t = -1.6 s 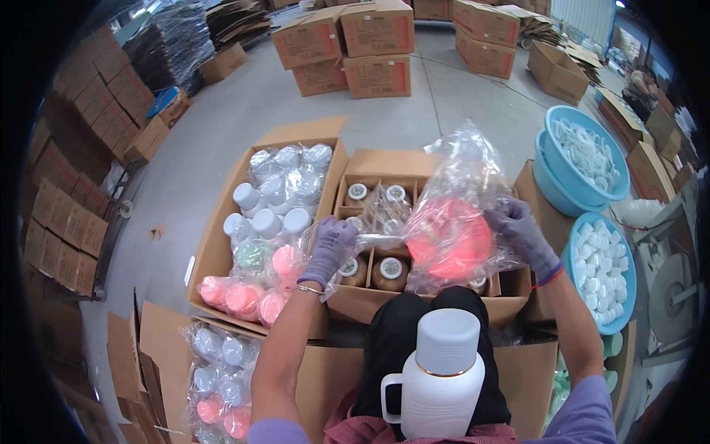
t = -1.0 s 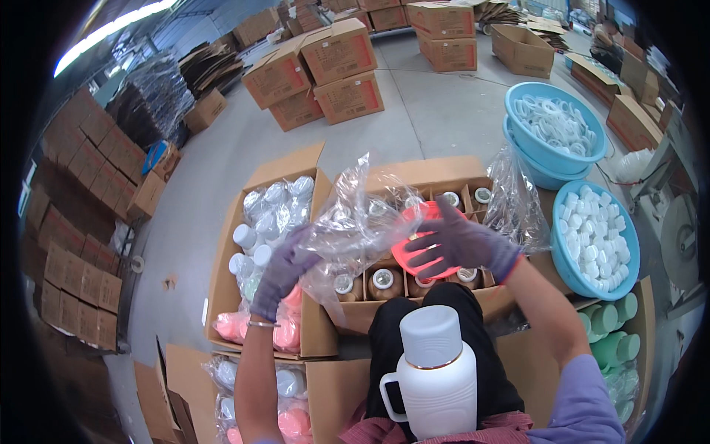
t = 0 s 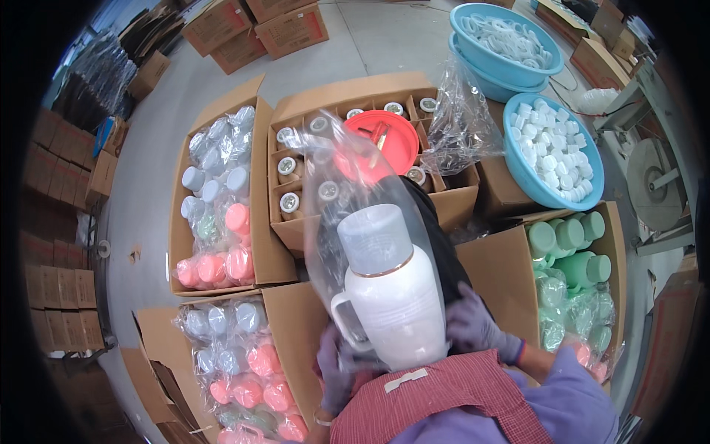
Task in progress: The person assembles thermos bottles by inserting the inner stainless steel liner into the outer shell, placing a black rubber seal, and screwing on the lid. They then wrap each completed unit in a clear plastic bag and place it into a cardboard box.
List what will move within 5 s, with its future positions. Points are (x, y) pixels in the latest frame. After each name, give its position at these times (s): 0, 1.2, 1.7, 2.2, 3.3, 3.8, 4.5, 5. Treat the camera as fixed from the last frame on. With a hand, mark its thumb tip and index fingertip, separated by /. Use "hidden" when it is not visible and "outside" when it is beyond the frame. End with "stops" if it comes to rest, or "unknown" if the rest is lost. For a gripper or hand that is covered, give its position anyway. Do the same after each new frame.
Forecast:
white thermos jug: (390, 294) (574, 282) (576, 279) (576, 279) (576, 279) (576, 279) hidden hidden
clear plastic bag: (361, 228) (576, 280) (577, 278) (577, 278) (577, 278) (577, 278) hidden hidden
green thermos jug: (581, 271) (581, 271) (581, 271) (581, 268) (349, 172) (355, 192) (396, 303) (396, 304)
green cup cap: (597, 269) (597, 269) (597, 269) (597, 269) (533, 219) (410, 300) (545, 166) (545, 166)
green base with black plug: hidden hidden hidden hidden (282, 140) (331, 108) (378, 237) (376, 236)
left hand: (353, 340)/(346, 318) (461, 332)/(471, 311) (459, 324)/(463, 309) (463, 323)/(472, 310) (257, 182)/(281, 153) (294, 120)/(325, 135) (323, 242)/(348, 227) (327, 245)/(337, 218)
right hand: (453, 334)/(449, 330) (549, 297)/(549, 295) (595, 280)/(592, 282) (589, 275)/(576, 272) (472, 260)/(520, 208) (433, 309)/(398, 324) (411, 241)/(392, 196) (412, 268)/(377, 212)

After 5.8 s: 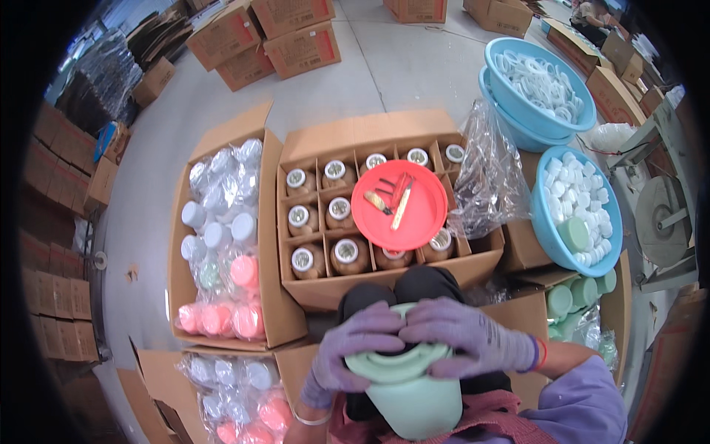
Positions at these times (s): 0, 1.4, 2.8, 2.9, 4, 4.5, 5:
green thermos jug: (413, 391) (416, 366) (416, 366) (416, 366) (419, 367) (455, 387) (459, 394)
green base with black plug: (397, 350) (338, 194) (324, 319) (317, 315) (414, 329) (496, 400) (519, 424)
silver thermos liner: (454, 155) (454, 155) (407, 332) (409, 335) hidden hidden hidden
left hand: (378, 385)/(398, 337) (322, 201)/(320, 193) (308, 335)/(321, 302) (288, 329)/(310, 298) (395, 347)/(401, 321) (442, 354)/(450, 325) (441, 379)/(453, 374)
right hand: (425, 374)/(406, 334) (390, 214)/(381, 180) (417, 337)/(397, 316) (413, 344)/(400, 326) (433, 298)/(408, 307) (525, 398)/(506, 393) outside/(471, 427)

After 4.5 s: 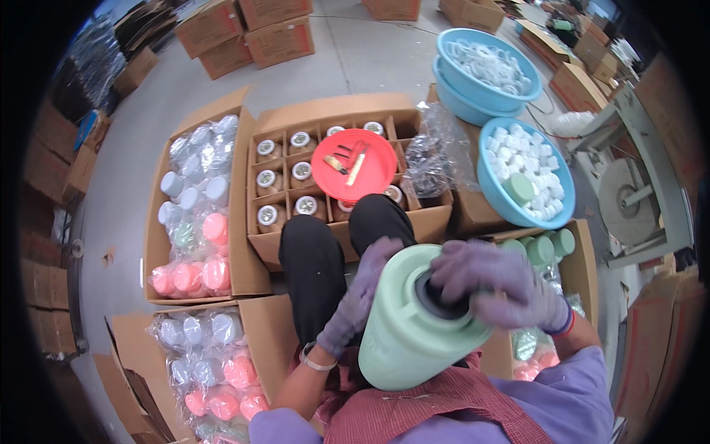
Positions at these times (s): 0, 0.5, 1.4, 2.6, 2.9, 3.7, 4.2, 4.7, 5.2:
green thermos jug: (413, 333) (421, 347) (431, 294) (396, 315) (392, 324) (377, 327) (290, 248) (309, 239) (314, 237)
green base with black plug: (438, 295) (471, 329) (501, 274) (438, 272) (430, 283) (422, 280) (227, 220) (240, 239) (240, 250)
white stopper: hidden hidden hidden hidden hidden hidden (557, 204) (428, 219) (424, 206)
left hand: (389, 274)/(395, 251) (394, 313)/(407, 313) (393, 280)/(407, 262) (349, 313)/(345, 289) (380, 345)/(364, 287) (381, 351)/(363, 309) (253, 270)/(258, 287) (271, 282)/(302, 269) (287, 288)/(319, 264)
right hand: (468, 293)/(448, 289) (454, 365)/(418, 331) (495, 233)/(466, 222) (453, 284)/(445, 266) (430, 290)/(433, 274) (406, 344)/(386, 323) (558, 211)/(552, 203) (424, 228)/(435, 198) (423, 221)/(428, 170)

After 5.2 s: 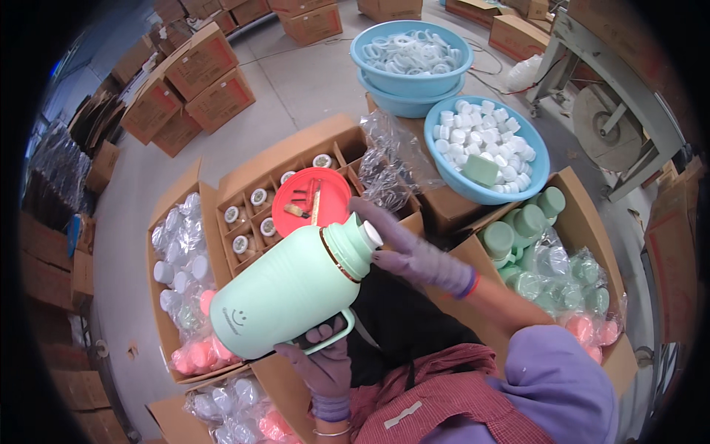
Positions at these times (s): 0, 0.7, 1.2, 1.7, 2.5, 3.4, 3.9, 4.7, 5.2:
clear plastic bag: (390, 164) (390, 164) (390, 164) (390, 164) (373, 173) (327, 305) (335, 325) (329, 380) (242, 344)
green thermos jug: (286, 293) (279, 287) (244, 316) (227, 312) (356, 354) (357, 347) (352, 339) (327, 381) (240, 351)
green cup cap: (480, 170) (350, 233) (308, 232) (274, 227) (326, 299) (328, 295) (306, 305) (273, 393) (201, 394)
green base with black plug: (222, 327) (221, 321) (205, 368) (196, 364) hidden hidden hidden hidden hidden
left hand: (273, 348)/(295, 319) (269, 345)/(288, 320) (277, 357)/(289, 330) (266, 345)/(277, 325) (278, 254)/(260, 230) (329, 371)/(314, 352) (335, 429)/(340, 407) (308, 392)/(307, 380) (271, 372)/(269, 355)
right hand: (373, 252)/(365, 197) (369, 263)/(377, 222) (308, 194)/(293, 219) (274, 228)/(263, 213) (373, 164)/(378, 158) (410, 349)/(402, 343) (425, 371)/(418, 367) unknown

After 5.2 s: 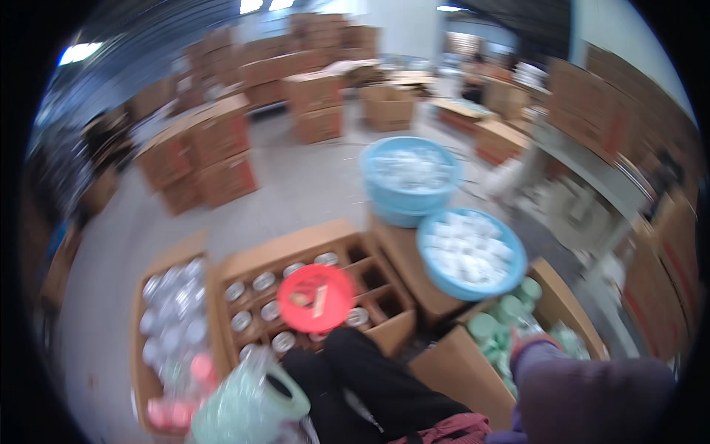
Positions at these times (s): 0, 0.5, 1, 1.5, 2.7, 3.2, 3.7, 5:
clear plastic bag: (246, 405) (126, 375) (151, 379) (154, 367) hidden hidden hidden hidden
green thermos jug: (244, 411) (130, 375) (158, 381) (160, 374) hidden hidden hidden hidden
green cup cap: (180, 442) (120, 416) (144, 385) (156, 376) hidden hidden hidden hidden
white thermos jug: (199, 341) (199, 341) (199, 341) (207, 338) (283, 310) (372, 401) (372, 413) (359, 405)
pale grey cup cap: (196, 331) (196, 331) (196, 331) (207, 333) (283, 406) (343, 292) stops
grey base with black plug: hidden hidden hidden hidden (284, 246) (338, 370) (335, 370) (323, 371)
left hand: (272, 436)/(269, 421) (157, 403)/(149, 397) (172, 398)/(172, 402) (168, 386)/(167, 386) (257, 405)/(250, 384) (311, 383)/(311, 369) (300, 379)/(307, 362) (283, 377)/(279, 355)
right hand: outside (322, 354)/(298, 335) (258, 348)/(247, 340) (211, 347)/(197, 324) (295, 246)/(295, 253) (369, 360)/(364, 354) (352, 371)/(332, 346) (361, 346)/(343, 305)

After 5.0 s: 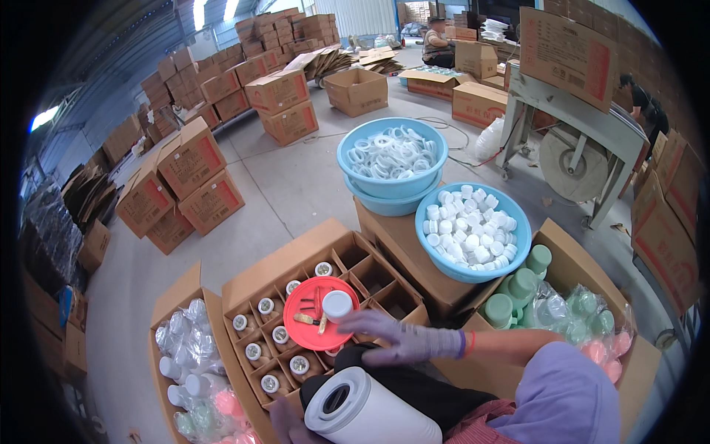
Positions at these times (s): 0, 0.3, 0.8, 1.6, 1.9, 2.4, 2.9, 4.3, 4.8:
white thermos jug: (383, 420) (386, 414) (391, 427) (377, 423) (377, 423) (377, 423) (377, 423) (400, 435) (457, 409)
pale grey cup cap: (337, 306) (337, 306) (337, 306) (338, 307) (314, 333) stops
grey base with black plug: (336, 400) (342, 397) (344, 396) (271, 331) (279, 330) (289, 322) (260, 345) (365, 406) (475, 360)
silver thermos liner: (323, 270) (323, 270) (323, 270) (323, 270) (323, 270) (325, 265) (306, 317) hidden hidden
red round tray: (321, 313) (321, 313) (321, 313) (320, 310) (299, 328) stops
left hand: (298, 417)/(290, 393) (323, 428)/(309, 400) (314, 400)/(322, 370) (261, 339)/(263, 332) (271, 336)/(271, 331) (290, 328)/(275, 316) (314, 346)/(292, 327) (331, 399)/(350, 377) (406, 428)/(410, 420)
right hand: (367, 370)/(338, 330) (367, 364)/(347, 334) (357, 371)/(332, 359) (328, 298)/(332, 296) (335, 296)/(340, 291) (324, 268)/(320, 241) (366, 391)/(329, 366) (402, 400)/(377, 402) (460, 357)/(432, 348)

